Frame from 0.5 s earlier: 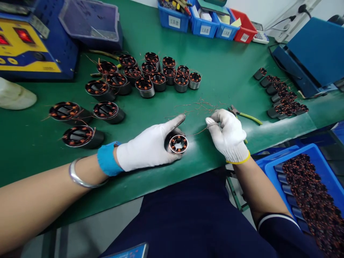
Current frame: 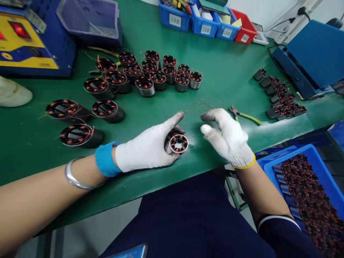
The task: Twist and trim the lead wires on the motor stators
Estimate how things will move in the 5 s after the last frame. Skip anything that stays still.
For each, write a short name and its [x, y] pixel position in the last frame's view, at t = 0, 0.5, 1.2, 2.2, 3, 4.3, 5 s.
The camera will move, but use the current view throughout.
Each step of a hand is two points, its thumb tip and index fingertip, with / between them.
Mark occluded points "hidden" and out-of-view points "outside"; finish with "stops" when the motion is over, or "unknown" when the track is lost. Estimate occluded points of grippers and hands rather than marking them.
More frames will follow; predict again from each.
copper-wound motor stator: [179, 144] [178, 146] [180, 147] [179, 148] [176, 150] [179, 156] [180, 154]
left hand: [180, 152]/[183, 112] [179, 153]/[186, 113] [177, 154]/[187, 115] [184, 155]/[179, 110] [180, 155]/[183, 145] [184, 155]/[188, 156] [184, 156]/[188, 153]
right hand: [198, 131]/[200, 122] [204, 133]/[207, 130] [193, 141]/[195, 144] [184, 141]/[188, 140] [188, 157]/[187, 144] [201, 158]/[203, 167] [183, 158]/[189, 161]

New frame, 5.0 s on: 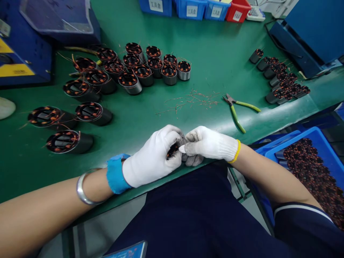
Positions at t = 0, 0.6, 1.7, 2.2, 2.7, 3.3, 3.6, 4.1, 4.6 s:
copper-wound motor stator: [174, 150] [178, 152] [184, 172] [179, 175] [172, 157] [169, 144] [161, 136] [158, 128] [159, 127]
green-handled cutting pliers: [236, 108] [236, 108] [236, 108] [236, 108] [236, 108] [236, 108] [235, 109] [234, 109] [200, 145]
left hand: [177, 151]/[181, 148] [181, 161]/[185, 149] unknown
right hand: [176, 154]/[184, 156] [190, 166]/[192, 167] [202, 171]/[201, 175] [196, 169]/[198, 172] [207, 168]/[193, 149] [218, 132]/[213, 129] [235, 130]/[248, 98] [237, 118]/[240, 107] [199, 161]/[185, 145]

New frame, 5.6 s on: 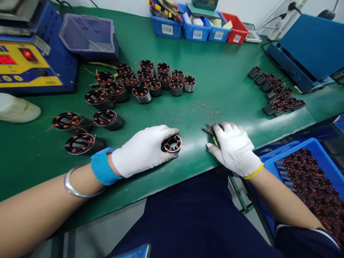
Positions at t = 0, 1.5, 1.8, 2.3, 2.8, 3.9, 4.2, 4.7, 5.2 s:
copper-wound motor stator: [171, 144] [185, 150] [184, 146] [184, 149] [183, 154] [182, 154] [182, 155] [186, 143] [182, 154]
left hand: [176, 152]/[177, 132] [188, 156]/[183, 141] [184, 154]/[174, 144] [180, 158]/[171, 155] [178, 153]/[161, 159] [153, 110]/[145, 129] [171, 137]/[160, 146] [186, 143]/[181, 138] [186, 148]/[183, 149]
right hand: [207, 146]/[212, 126] [182, 158]/[183, 135] [188, 157]/[186, 135] [188, 160]/[184, 138] [186, 163]/[182, 140] [183, 161]/[182, 142] [184, 160]/[183, 141] [182, 156]/[187, 136] [183, 171]/[184, 144]

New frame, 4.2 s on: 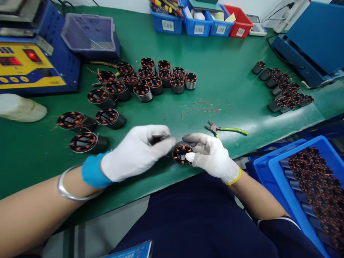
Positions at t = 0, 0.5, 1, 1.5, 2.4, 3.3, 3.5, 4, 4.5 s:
copper-wound motor stator: [183, 153] [186, 142] [183, 153] [181, 153] stops
green-handled cutting pliers: [220, 131] [220, 131] [220, 131] [220, 131] [220, 131] [225, 134] [221, 130] [202, 129] [197, 129]
left hand: [172, 136]/[160, 145] [186, 141]/[182, 136] [187, 146]/[185, 147] [186, 159]/[177, 120] [158, 120]/[155, 120] [189, 143]/[182, 121] [187, 142]/[178, 116] [184, 141]/[179, 111] [184, 141]/[179, 110]
right hand: [185, 159]/[184, 140] [183, 155]/[188, 134] [184, 170]/[185, 143] [186, 156]/[185, 147] [174, 168]/[180, 147] [234, 147]/[233, 132] [231, 136]/[230, 128] [217, 130]/[204, 116] [212, 130]/[207, 121]

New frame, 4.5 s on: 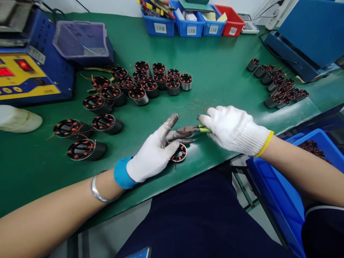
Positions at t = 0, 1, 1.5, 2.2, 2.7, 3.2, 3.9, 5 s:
copper-wound motor stator: [178, 153] [178, 152] [178, 152] [176, 152] [245, 113] [276, 92] hidden hidden
green-handled cutting pliers: [196, 130] [187, 128] [186, 130] [206, 126] [215, 127] stops
copper-wound motor stator: [107, 124] [107, 124] [107, 124] [107, 124] hidden hidden [179, 143] [174, 149]
left hand: [183, 143]/[176, 111] [179, 147]/[165, 110] [180, 148]/[167, 108] [157, 127]/[137, 96] unknown
right hand: [211, 130]/[205, 121] [198, 125]/[189, 112] [198, 128]/[194, 118] [201, 149]/[200, 123] [242, 118]/[245, 113] [261, 103]/[276, 91] [191, 147]/[190, 132] [189, 143]/[196, 144]

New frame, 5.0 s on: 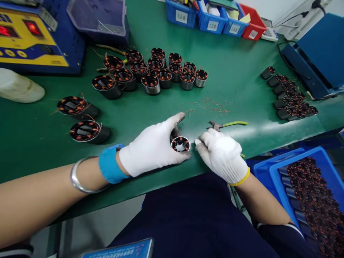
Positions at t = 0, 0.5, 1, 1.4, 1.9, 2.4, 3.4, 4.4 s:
copper-wound motor stator: [181, 145] [181, 146] [181, 146] [180, 149] [182, 152] [183, 152] [186, 152] [188, 158]
left hand: [188, 150]/[183, 114] [188, 152]/[182, 113] [188, 151]/[187, 114] [187, 165]/[188, 130] [186, 153]/[191, 151] [184, 153]/[191, 150] [186, 152]/[191, 153] [193, 159]/[191, 148]
right hand: [197, 142]/[202, 144] [195, 129]/[197, 130] [198, 146]/[199, 149] [190, 163]/[189, 138] [204, 156]/[201, 152] [211, 154]/[210, 154] [210, 141]/[206, 144] [201, 166]/[199, 168]

